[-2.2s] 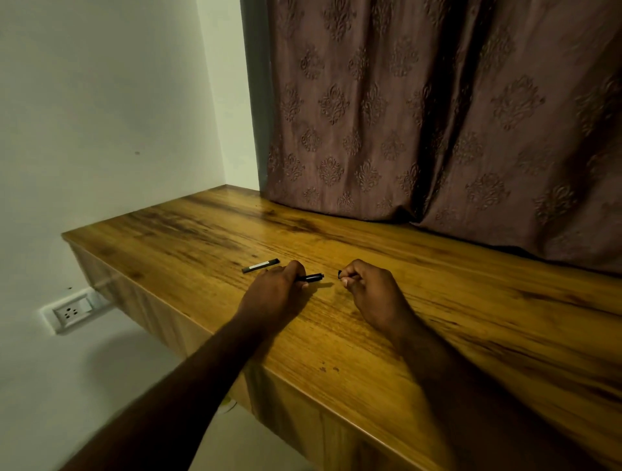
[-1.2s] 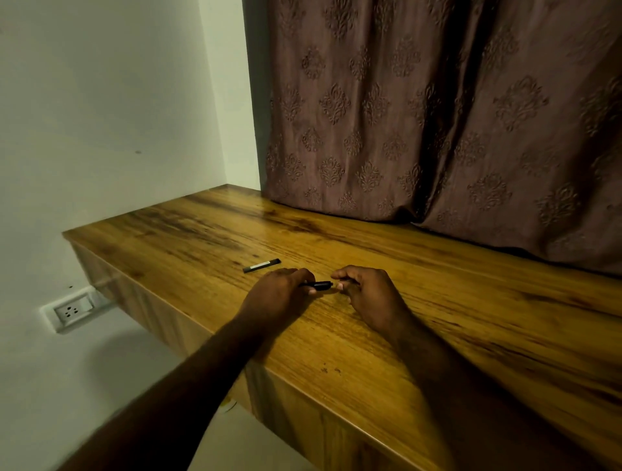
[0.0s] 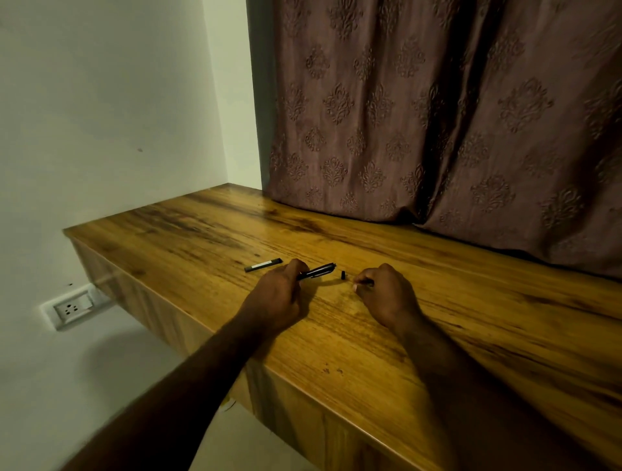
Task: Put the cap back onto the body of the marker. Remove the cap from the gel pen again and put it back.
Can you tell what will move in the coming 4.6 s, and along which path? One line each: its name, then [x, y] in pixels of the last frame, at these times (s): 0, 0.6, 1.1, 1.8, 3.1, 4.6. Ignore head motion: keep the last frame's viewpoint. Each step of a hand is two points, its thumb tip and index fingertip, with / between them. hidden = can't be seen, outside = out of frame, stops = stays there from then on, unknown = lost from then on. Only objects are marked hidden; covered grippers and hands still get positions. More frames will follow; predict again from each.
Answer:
left hand: [317, 277]/[309, 275] [313, 282]/[317, 275] [315, 284]/[319, 276] [312, 286]/[320, 276] [321, 287]/[322, 272] [316, 280]/[314, 270]
right hand: [355, 283]/[352, 281] [349, 274]/[346, 268] [347, 274]/[342, 272] [347, 273]/[342, 273] [346, 268]/[344, 278] [347, 273]/[345, 268]

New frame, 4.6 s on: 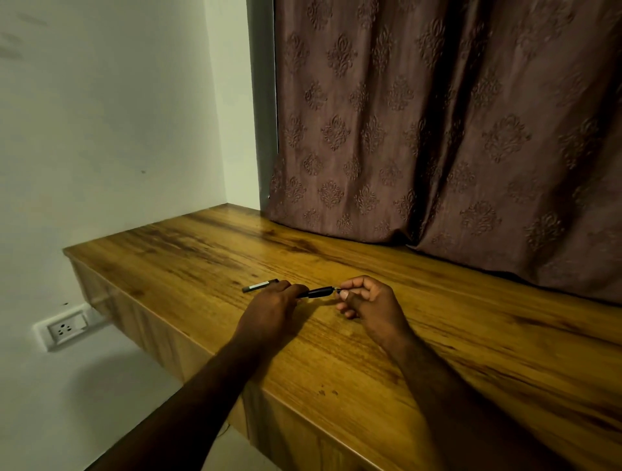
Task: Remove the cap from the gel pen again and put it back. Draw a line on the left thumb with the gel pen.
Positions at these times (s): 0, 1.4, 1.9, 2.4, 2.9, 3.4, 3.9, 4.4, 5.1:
black pen: [311, 293] [330, 291] [357, 310] [354, 306] [357, 294] [364, 294] stops
small black pen cap: [338, 290] [358, 272] [355, 267] [352, 266] [358, 261] [367, 264] stops
left hand: [312, 301]/[311, 291] [317, 306]/[318, 306] [288, 272]/[305, 292] [306, 269]/[317, 300] stops
right hand: [342, 294]/[340, 289] [347, 277]/[345, 282] [354, 282]/[354, 256] [355, 275]/[348, 258] [360, 268]/[356, 255] [368, 271]/[364, 260] stops

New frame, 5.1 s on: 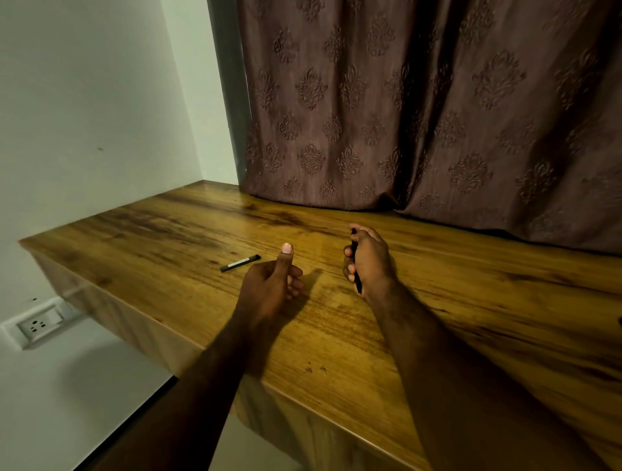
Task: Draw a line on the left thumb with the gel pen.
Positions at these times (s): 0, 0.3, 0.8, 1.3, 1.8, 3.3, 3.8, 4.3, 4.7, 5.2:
black pen: [355, 261] [354, 261] [353, 259] [346, 247] stops
small black pen cap: [354, 231] [352, 229] [352, 224] [346, 208] [342, 208] [348, 208] [345, 207] [344, 206] [347, 206] [376, 210]
right hand: [358, 238]/[348, 227] [357, 235]/[347, 224] [357, 229]/[346, 218] [345, 219]/[338, 201] [344, 218]/[335, 199] [348, 218]/[341, 200] [343, 217]/[336, 198] [341, 218]/[335, 199] [344, 218]/[339, 198] [368, 216]/[374, 200]

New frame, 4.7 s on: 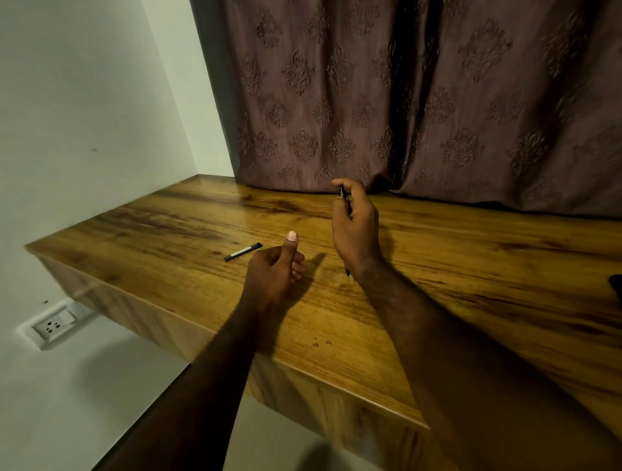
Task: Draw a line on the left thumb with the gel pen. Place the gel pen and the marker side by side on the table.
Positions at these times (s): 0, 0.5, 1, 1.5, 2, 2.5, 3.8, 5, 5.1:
black pen: [346, 225] [345, 227] [340, 222] [339, 227] [341, 222] [344, 221] [319, 228] [254, 257] [251, 257]
small black pen cap: [342, 188] [371, 190] [366, 193] [365, 199] [368, 195] [372, 194] [349, 202] hidden hidden
left hand: [292, 232]/[303, 260] [283, 232]/[313, 262] [276, 230]/[313, 259] [276, 230]/[312, 261] [273, 230]/[312, 260] [274, 229]/[311, 261] [292, 250]/[294, 256] [219, 263]/[222, 266] [215, 263]/[217, 266]
right hand: [340, 200]/[333, 181] [363, 197]/[368, 181] [347, 203]/[364, 185] [345, 207]/[362, 190] [352, 201]/[367, 187] [356, 200]/[370, 186] [323, 213]/[355, 191] [276, 245]/[270, 245] [273, 244]/[268, 244]

